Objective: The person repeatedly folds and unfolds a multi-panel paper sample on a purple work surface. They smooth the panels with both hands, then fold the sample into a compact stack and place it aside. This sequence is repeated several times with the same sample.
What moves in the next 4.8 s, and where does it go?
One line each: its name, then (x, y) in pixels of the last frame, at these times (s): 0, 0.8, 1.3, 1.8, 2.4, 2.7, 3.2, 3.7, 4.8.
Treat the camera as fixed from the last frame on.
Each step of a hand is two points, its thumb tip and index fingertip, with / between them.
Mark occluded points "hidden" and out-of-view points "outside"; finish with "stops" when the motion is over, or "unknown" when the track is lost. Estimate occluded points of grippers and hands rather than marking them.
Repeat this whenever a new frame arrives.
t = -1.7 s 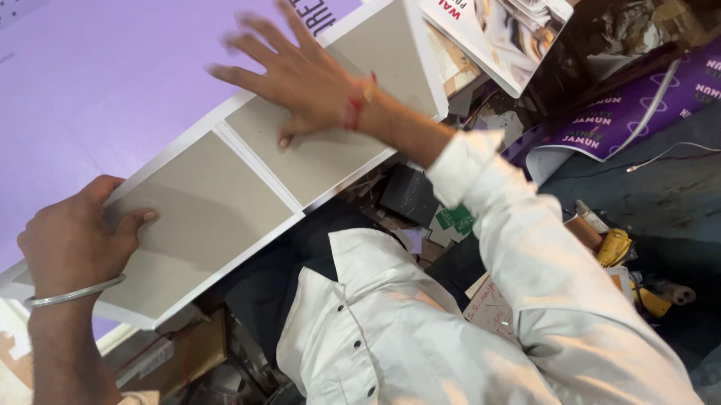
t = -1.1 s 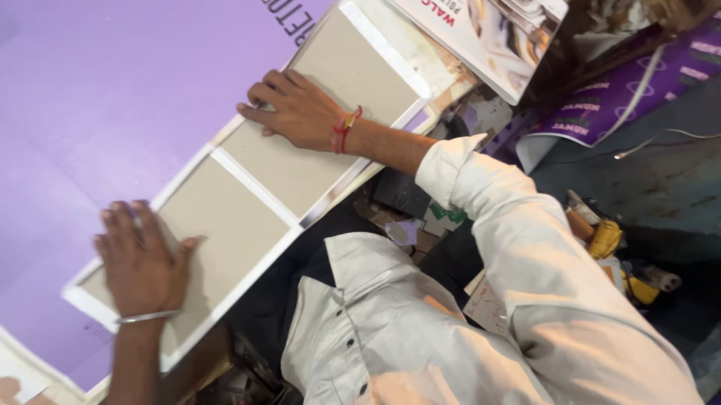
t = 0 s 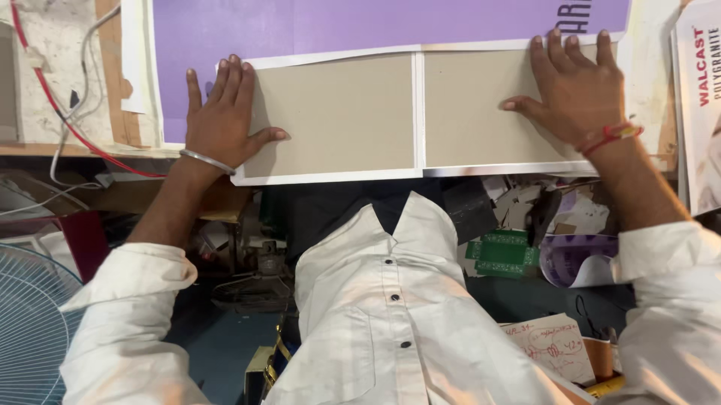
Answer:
white-edged two-panel cardboard cover: (418, 110) (423, 137) (427, 125) (436, 125) (438, 119) (387, 166) (389, 196) (388, 198) (390, 209)
left hand: (285, 130)/(241, 59) (396, 115)/(394, 76) (438, 125)/(419, 50) (303, 117)/(239, 70) (247, 87)/(242, 68) (256, 93)/(254, 69) (323, 53)/(307, 12) (317, 61)/(306, 20) (329, 43)/(305, 1)
right hand: (505, 108)/(544, 44) (438, 130)/(434, 81) (437, 106)/(445, 33) (550, 64)/(593, 33) (322, 200)/(295, 181) (392, 275)/(395, 281) (498, 167)/(501, 151) (431, 43)/(445, 5) (425, 40)/outside

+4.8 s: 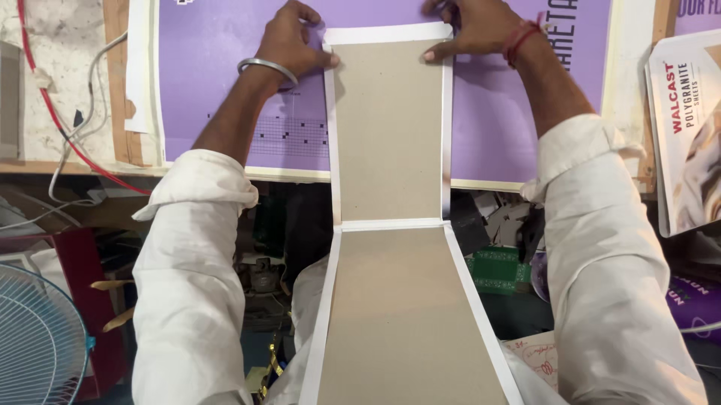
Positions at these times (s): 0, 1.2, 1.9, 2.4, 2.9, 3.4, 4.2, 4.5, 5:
white-edged two-panel cardboard cover: (391, 224) (384, 235) (380, 235) (323, 177) (384, 67) (389, 264) (397, 262) stops
left hand: (335, 62)/(314, 23) (383, 95)/(364, 25) (329, 171)/(342, 157) (261, 158)/(248, 132) (383, 170)/(383, 140) (325, 283)/(350, 260) (386, 109)/(372, 88) (381, 109)/(367, 89) (377, 109)/(368, 88)
right hand: (428, 62)/(432, 13) (410, 116)/(422, 64) (414, 118)/(429, 57) (491, 51)/(487, 72) (431, 260)/(426, 230) (463, 136)/(470, 128) (481, 134)/(498, 118) (477, 129)/(498, 111) (480, 133)/(499, 117)

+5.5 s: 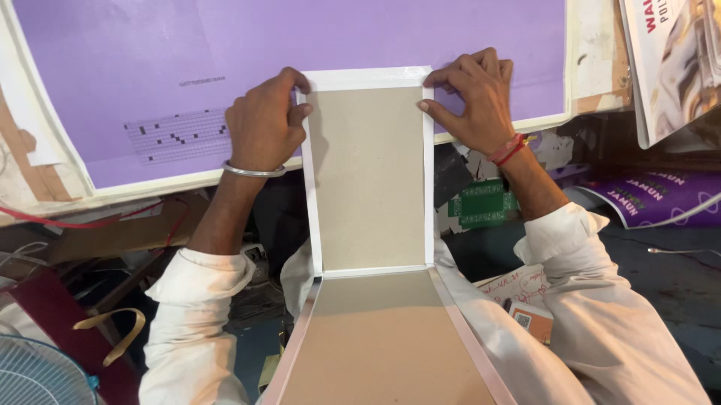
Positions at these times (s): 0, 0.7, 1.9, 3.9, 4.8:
white-edged two-panel cardboard cover: (373, 270) (372, 266) (350, 177) hidden hidden
left hand: (310, 108)/(303, 90) (307, 110)/(291, 86) (330, 251)/(295, 202) outside (313, 186)/(252, 127)
right hand: (419, 104)/(430, 81) (398, 100)/(409, 75) (433, 130)/(426, 102) unknown

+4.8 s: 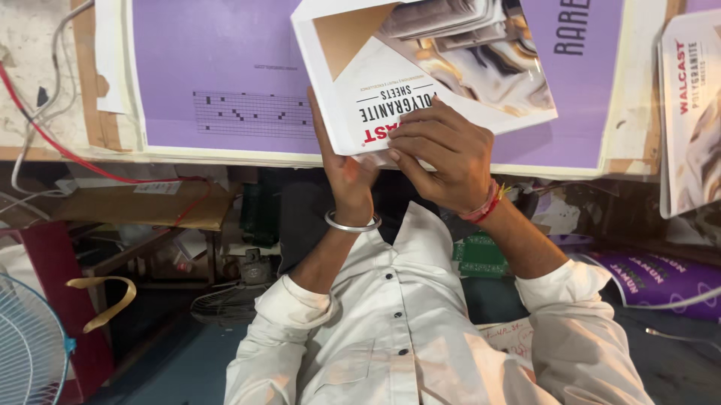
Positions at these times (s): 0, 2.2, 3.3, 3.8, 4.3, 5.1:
white-edged two-panel cardboard cover: (422, 73) (410, 94) (423, 119) (406, 136) (393, 120) (385, 132)
left hand: (366, 152)/(315, 93) (339, 50)/(338, 5) (296, 122)/(258, 36) (359, 122)/(354, 12) (431, 118)/(436, 39) (452, 116)/(444, 27)

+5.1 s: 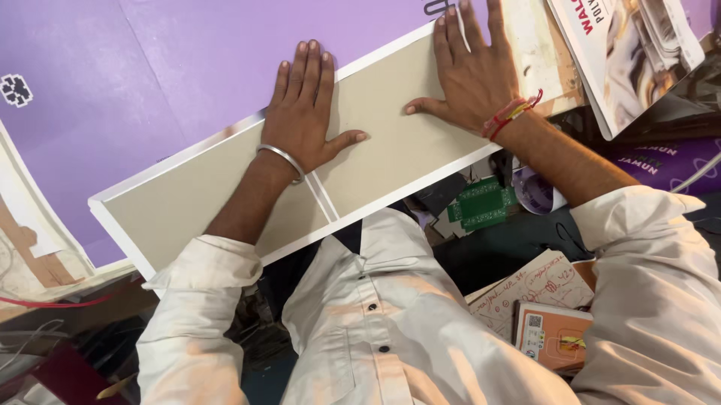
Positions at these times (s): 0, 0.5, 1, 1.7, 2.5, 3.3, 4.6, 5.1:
white-edged two-panel cardboard cover: (310, 169) (309, 161) (308, 135) (352, 107) (297, 113) (323, 147) (319, 143) (314, 139)
left hand: (368, 133)/(325, 48) (234, 184)/(170, 137) (235, 194)/(188, 199) (346, 228)/(319, 223) (217, 104)/(196, 68) (212, 188)/(168, 144) (319, 136)/(305, 86) (200, 182)/(126, 139)
right hand: (412, 105)/(446, 7) (404, 98)/(411, 26) (320, 259)/(293, 231) (479, 151)/(479, 104) (405, 53)/(393, 19) (425, 109)/(402, 38) (329, 135)/(303, 75) (432, 70)/outside

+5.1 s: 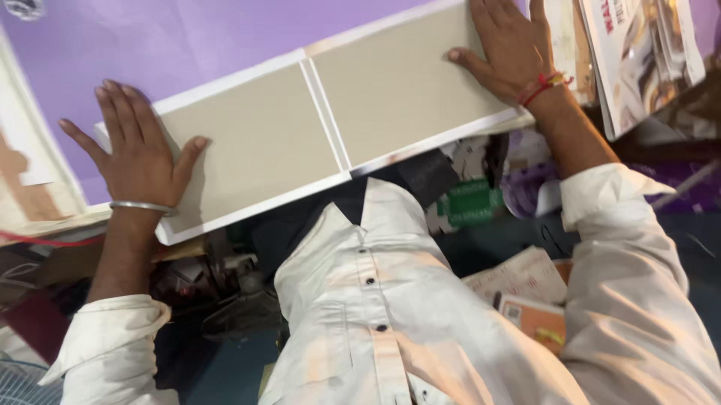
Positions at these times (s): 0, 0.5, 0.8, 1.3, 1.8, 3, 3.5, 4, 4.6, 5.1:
white-edged two-panel cardboard cover: (326, 114) (342, 99) (337, 172) (342, 255) (339, 258) (330, 246) (348, 257) (339, 263) (283, 170) (370, 43)
left hand: (209, 142)/(137, 92) (207, 140)/(173, 145) (102, 137)/(156, 137) (280, 113)/(228, 93) (264, 128)/(228, 100) (261, 107)/(234, 67) (278, 119)/(264, 84) (243, 159)/(212, 128) (177, 170)/(185, 168) (337, 167)/(328, 144)
right hand: (445, 61)/outside (277, 224)/(219, 213) (394, 317)/(345, 285) (396, 167)/(390, 140) (355, 102)/(368, 71) (343, 102)/(344, 37) (358, 108)/(350, 75) (349, 112)/(352, 87) (416, 44)/(415, 35) (378, 248)/(373, 229)

